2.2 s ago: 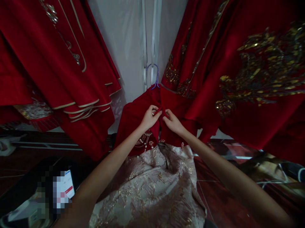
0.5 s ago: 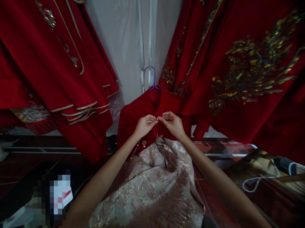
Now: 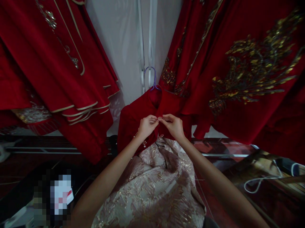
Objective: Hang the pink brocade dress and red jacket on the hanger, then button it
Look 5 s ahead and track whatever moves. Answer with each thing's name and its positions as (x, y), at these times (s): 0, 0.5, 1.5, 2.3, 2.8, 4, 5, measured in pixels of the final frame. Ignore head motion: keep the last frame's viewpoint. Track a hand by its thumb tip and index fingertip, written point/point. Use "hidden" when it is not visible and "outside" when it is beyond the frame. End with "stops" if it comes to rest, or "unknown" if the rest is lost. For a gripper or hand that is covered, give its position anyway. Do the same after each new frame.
pink brocade dress: (154, 185) (154, 185) (155, 179) (156, 180) (147, 182) stops
left hand: (159, 121)/(158, 120) (160, 123)/(161, 123) (168, 148)/(166, 128) (167, 135)/(168, 140) (167, 135)/(162, 145) (143, 131)/(138, 128) (139, 129)/(138, 127)
right hand: (160, 119)/(161, 117) (161, 120)/(163, 117) (171, 109)/(172, 108) (173, 126)/(166, 122) (186, 134)/(186, 128) (157, 138)/(159, 136) (141, 127)/(143, 126)

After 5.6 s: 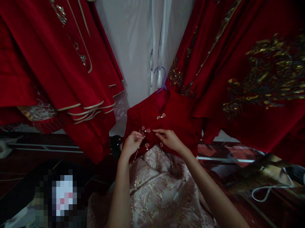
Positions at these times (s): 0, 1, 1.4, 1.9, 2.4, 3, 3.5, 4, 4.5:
left hand: (143, 139)/(143, 136) (151, 152)/(152, 147) (152, 148)/(150, 146) (151, 148)/(151, 146) (147, 146)/(147, 142) (153, 149)/(151, 146) (159, 146)/(155, 145) (148, 131)/(149, 130) (162, 119)/(161, 117)
right hand: (158, 135)/(153, 133) (160, 151)/(162, 149) (154, 146)/(153, 145) (154, 145)/(153, 144) (161, 145)/(157, 144) (159, 150)/(157, 144) (158, 152)/(159, 146) (162, 153)/(164, 148) (167, 148)/(170, 151)

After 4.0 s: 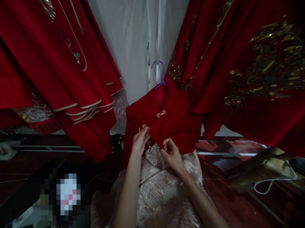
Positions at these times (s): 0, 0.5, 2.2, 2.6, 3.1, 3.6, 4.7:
red jacket with flower buttons: (161, 122) (163, 121) (131, 128) (129, 144) stops
pink brocade dress: (158, 187) (158, 187) (167, 168) (169, 168) (167, 174) (170, 173) (167, 176)
left hand: (147, 129)/(148, 128) (162, 115)/(160, 113) unknown
right hand: (163, 150)/(164, 145) (167, 145)/(170, 148) (195, 92)/(194, 99) (198, 94)/(195, 96) (201, 115)/(200, 116) (217, 99)/(215, 99) (209, 97)/(209, 98)

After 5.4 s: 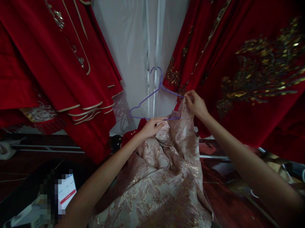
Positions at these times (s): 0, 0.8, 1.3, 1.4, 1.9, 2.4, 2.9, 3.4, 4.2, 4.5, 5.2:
red jacket with flower buttons: (129, 139) (129, 139) (129, 139) (129, 139) (129, 139) (128, 146) (124, 131) (139, 133) (132, 128) (134, 126) (153, 110)
left hand: (166, 123)/(169, 124) (124, 118)/(125, 119) (124, 117)/(126, 117) (124, 117)/(126, 117) (136, 107)/(138, 108) (139, 133)/(139, 130) (129, 102)/(129, 104) (148, 94)/(147, 99) (142, 96)/(145, 102) (142, 99)/(146, 102) (143, 102)/(145, 106)
right hand: (185, 96)/(184, 97) (187, 97)/(187, 99) (187, 97)/(187, 98) (187, 97)/(187, 98) (186, 97)/(187, 99) (185, 97)/(186, 100) (185, 97)/(187, 101) (176, 101)/(184, 105) (161, 112)/(162, 114) (168, 104)/(167, 100) (228, 100)/(222, 96)

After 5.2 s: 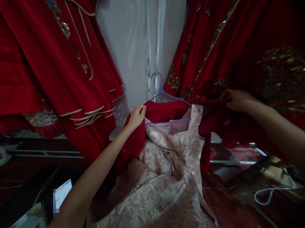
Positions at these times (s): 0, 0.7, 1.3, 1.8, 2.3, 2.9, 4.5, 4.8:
red jacket with flower buttons: (155, 114) (163, 117) (162, 124) (162, 126) (161, 127) (162, 126) (164, 133) (163, 129)
left hand: (145, 107)/(146, 110) (148, 114)/(145, 112) (160, 127)/(161, 121) (158, 128)/(155, 124) (161, 131)/(162, 128) (162, 130)/(163, 129) unknown
right hand: (227, 104)/(221, 100) (163, 128)/(164, 128) (167, 127)/(165, 123) (164, 129)/(164, 123) (165, 127)/(165, 124) (167, 128)/(165, 122) (173, 118)/(171, 112) (171, 119)/(170, 108)

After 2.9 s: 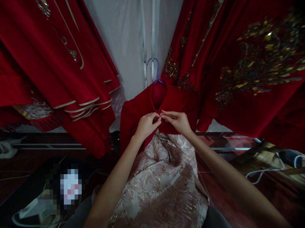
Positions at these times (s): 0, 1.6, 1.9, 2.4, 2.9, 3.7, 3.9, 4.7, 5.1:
right hand: (164, 117)/(162, 112) (171, 107)/(168, 100) (168, 109)/(168, 98) (173, 101)/(170, 100) (157, 127)/(159, 122) (155, 131)/(155, 128) (153, 127)/(151, 123) (148, 123)/(146, 121) (148, 122)/(146, 121)

